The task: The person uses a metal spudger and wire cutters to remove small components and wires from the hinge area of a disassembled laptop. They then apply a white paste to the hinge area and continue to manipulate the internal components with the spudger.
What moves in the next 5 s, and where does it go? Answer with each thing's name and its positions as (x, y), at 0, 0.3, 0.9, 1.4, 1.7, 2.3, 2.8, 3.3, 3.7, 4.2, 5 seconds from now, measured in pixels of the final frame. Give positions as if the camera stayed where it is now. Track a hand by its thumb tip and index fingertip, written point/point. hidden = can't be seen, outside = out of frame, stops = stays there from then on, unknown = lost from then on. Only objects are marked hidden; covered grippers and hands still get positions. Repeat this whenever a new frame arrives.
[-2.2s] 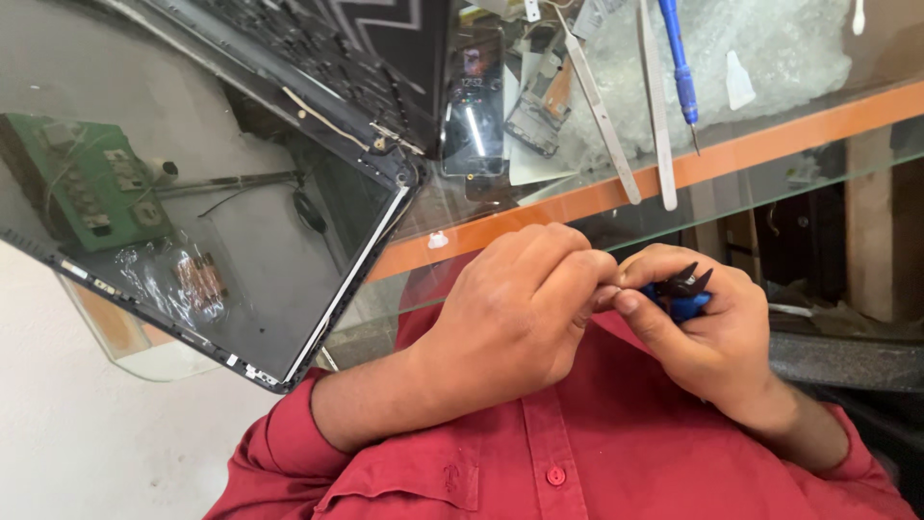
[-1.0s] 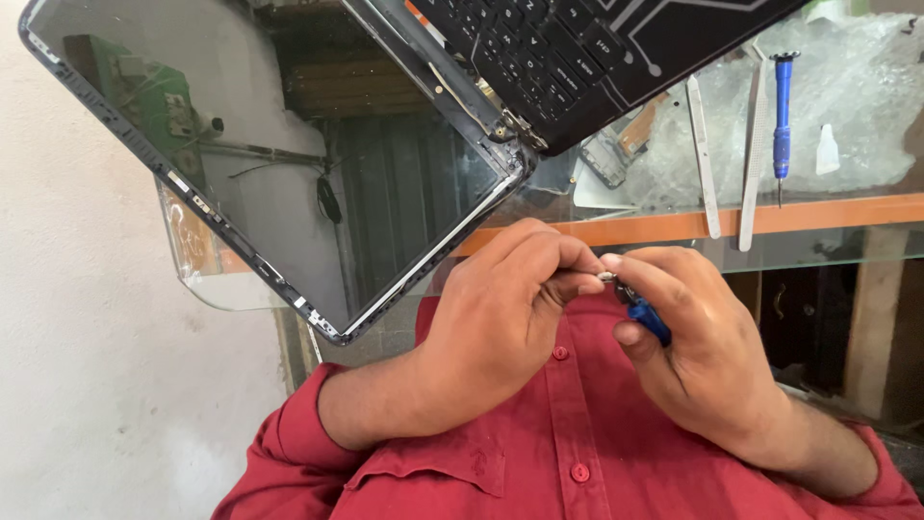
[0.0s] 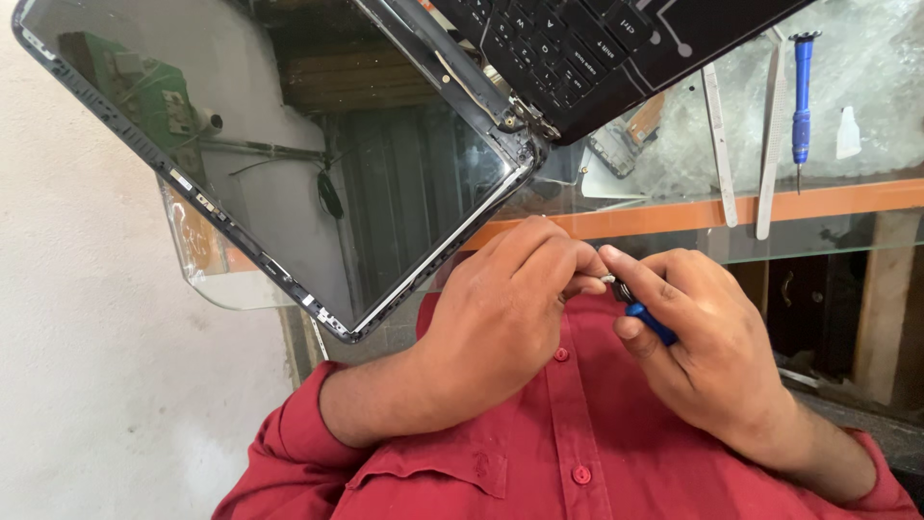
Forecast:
blue-handled wire cutters: (644, 315) (656, 304) (647, 309) (655, 336) (653, 320) (688, 316) (754, 347) (752, 347) (669, 307) (667, 304) (657, 304)
small brass insert with white plastic: (608, 279) (630, 271) (624, 274) (638, 287) (640, 281) (643, 270) (656, 285) (669, 300) (660, 293) (652, 287) (639, 278)
left hand: (584, 279)/(586, 270) (622, 289)/(611, 265) (614, 276)/(615, 268) (623, 288)/(623, 276) (582, 251)/(603, 230) (640, 275)/(631, 267) (651, 321)/(649, 306) (653, 307)/(658, 299) (639, 303)/(644, 294) (637, 295)/(634, 290) (628, 286)/(619, 274)
right hand: (616, 319)/(609, 250) (625, 311)/(627, 244) (640, 320)/(623, 263) (690, 317)/(604, 289) (684, 295)/(621, 263) (709, 314)/(668, 276) (668, 329)/(718, 302) (665, 309)/(751, 295) (645, 312)/(649, 242) (641, 307)/(651, 241) (632, 309)/(633, 243)

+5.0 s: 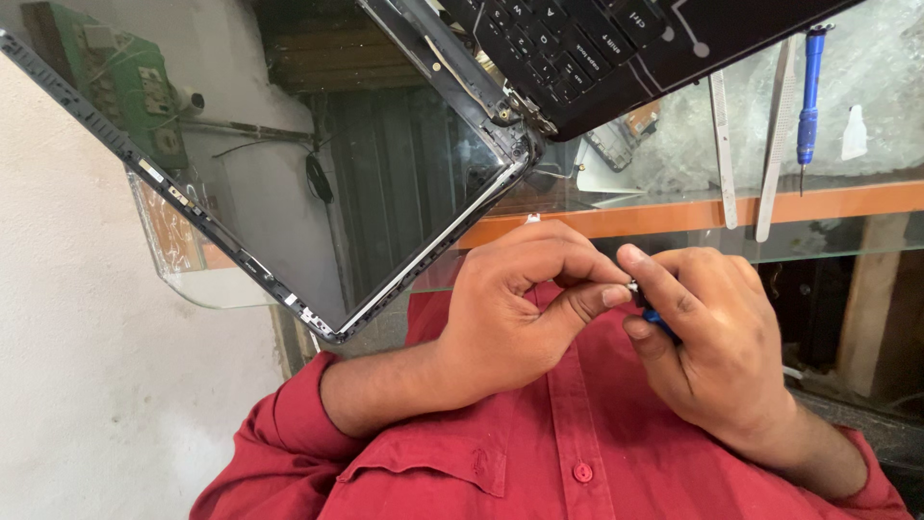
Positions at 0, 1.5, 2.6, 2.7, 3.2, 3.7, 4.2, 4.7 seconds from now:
blue-handled wire cutters: (650, 311) (734, 387) (674, 307) (676, 307) (665, 315) (653, 319) (659, 318) (664, 319)
small brass insert with white plastic: (632, 286) hidden (650, 307) (654, 308) (651, 302) (644, 305) (644, 286) (655, 286)
left hand: (621, 294)/(612, 281) (619, 330)/(618, 318) (636, 309)/(637, 297) (636, 307)/(639, 295) (628, 295)/(635, 286) (626, 299)/(626, 290) (627, 282)/(622, 276) (639, 293)/(638, 277)
right hand: (624, 314)/(627, 248) (650, 353)/(693, 345) (634, 313)/(652, 255) (632, 314)/(652, 258) (631, 314)/(642, 257) (623, 309)/(635, 262) (628, 315)/(629, 258) (628, 314)/(637, 250)

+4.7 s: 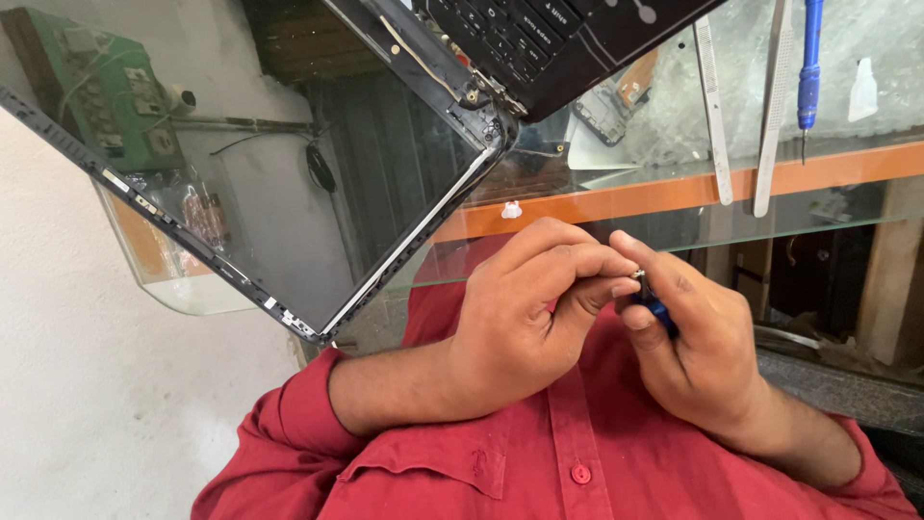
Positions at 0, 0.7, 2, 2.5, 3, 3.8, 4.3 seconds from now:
blue-handled wire cutters: (654, 305) (663, 292) (674, 288) (679, 287) (683, 291) (698, 287) (725, 302)
small brass insert with white plastic: (638, 273) (633, 289) (621, 290) (619, 310) (616, 316) (637, 305) (671, 310)
left hand: (622, 280)/(619, 264) (611, 292)/(616, 276) (594, 287)/(613, 278) (602, 306)/(599, 296) (592, 307)/(595, 309) (606, 293)/(617, 292) (652, 309)/(660, 295)
right hand: (617, 301)/(623, 233) (625, 301)/(632, 241) (640, 300)/(642, 253) (649, 291)/(616, 255) (647, 299)/(608, 265) (659, 290)/(629, 250) (657, 319)/(675, 260)

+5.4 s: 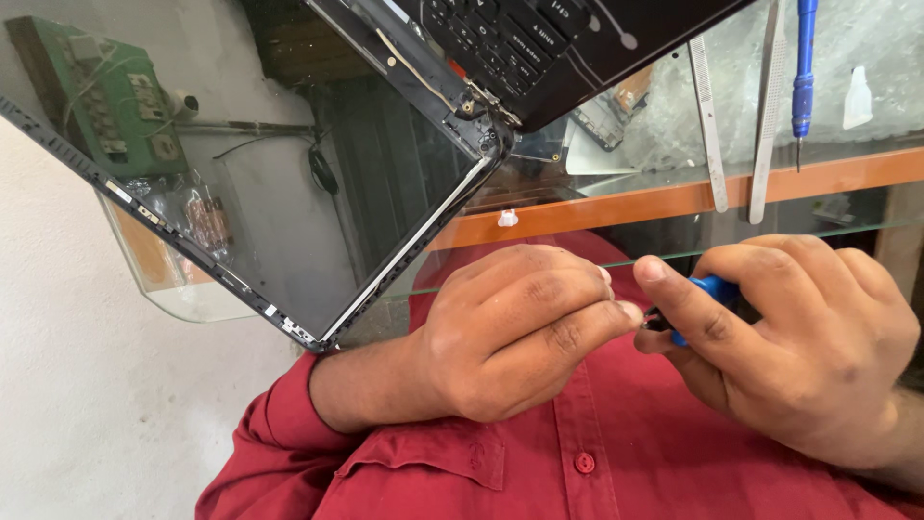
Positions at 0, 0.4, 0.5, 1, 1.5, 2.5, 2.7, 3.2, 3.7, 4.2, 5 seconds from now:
blue-handled wire cutters: (702, 300) (688, 313) (686, 315) (679, 326) (652, 342) (694, 317) (702, 281) (624, 226) (590, 306) (637, 311) (653, 295)
small brass insert with white plastic: hidden hidden hidden hidden hidden (606, 318) (583, 309) (513, 310) (541, 331) (568, 335) (593, 318)
left hand: (612, 317)/(625, 298) (598, 330)/(614, 310) (603, 340)/(612, 314) (608, 348)/(609, 324) (583, 336)/(599, 317) (595, 309)/(594, 304) (581, 305)/(573, 297) (514, 309)/(507, 302) (544, 340)/(528, 315) (570, 345)/(551, 325) (587, 322)/(579, 308)
right hand: (638, 318)/(642, 259) (628, 327)/(630, 271) (628, 328)/(629, 274) (637, 335)/(618, 285) (615, 339)/(604, 282) (646, 295)/(653, 232) (653, 261)/(692, 219) (600, 242)/(621, 194) (603, 296)/(560, 283) (662, 314)/(598, 287) (653, 291)/(617, 264)

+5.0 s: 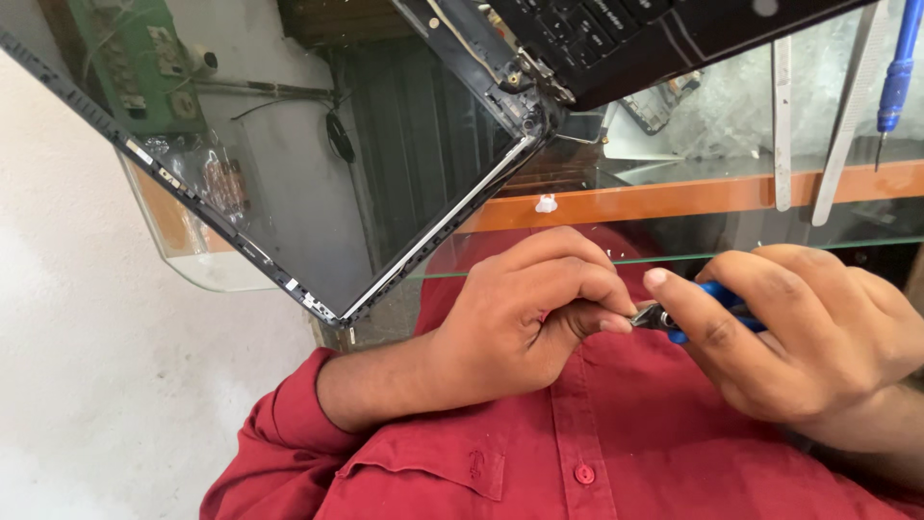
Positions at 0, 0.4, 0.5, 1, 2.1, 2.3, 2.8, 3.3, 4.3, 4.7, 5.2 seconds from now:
blue-handled wire cutters: (707, 303) (693, 323) (735, 295) (686, 242) (722, 180) stops
left hand: (624, 322)/(617, 307) (624, 311)/(628, 304) (626, 309)/(626, 304) (528, 310)/(521, 303) (397, 211)/(395, 197) (424, 168)/(419, 155) (402, 139)/(411, 118) (419, 140)/(422, 124) (471, 233)/(465, 221) (699, 254)/(715, 234) outside
right hand: (697, 294)/(661, 263) (678, 311)/(674, 265) (692, 286)/(714, 233) (629, 255)/(631, 215) (551, 177)/(543, 149) (525, 157)/(523, 131) (513, 153)/(515, 122) (511, 174)/(517, 148) (921, 97)/outside outside outside

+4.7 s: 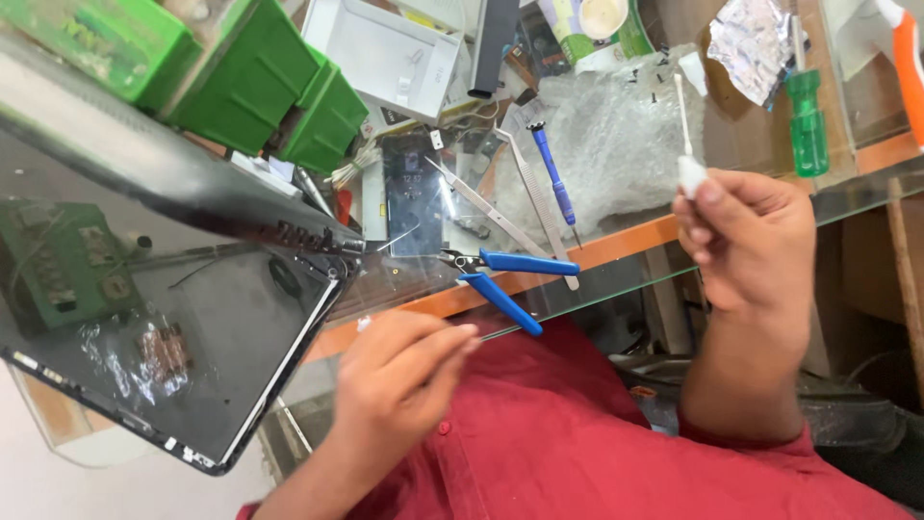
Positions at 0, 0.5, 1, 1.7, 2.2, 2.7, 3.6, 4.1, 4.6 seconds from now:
small white paste tube: (692, 175) (706, 213) (719, 192) (595, 290) (509, 340) (390, 405) (329, 291) (316, 288) (318, 286)
left hand: (469, 345)/(464, 330) (669, 252)/(666, 234) (522, 318)/(528, 303) (428, 318)/(413, 298) (344, 378)/(335, 372) (301, 447)/(296, 418) (282, 374)/(288, 310) stops
right hand: (709, 186)/(695, 191) (727, 221)/(695, 236) (731, 201)/(724, 198) (595, 289)/(597, 283) (509, 335)/(517, 325) (385, 408)/(392, 394) (335, 295)/(337, 288) (323, 292)/(323, 285) (327, 298)/(325, 291)

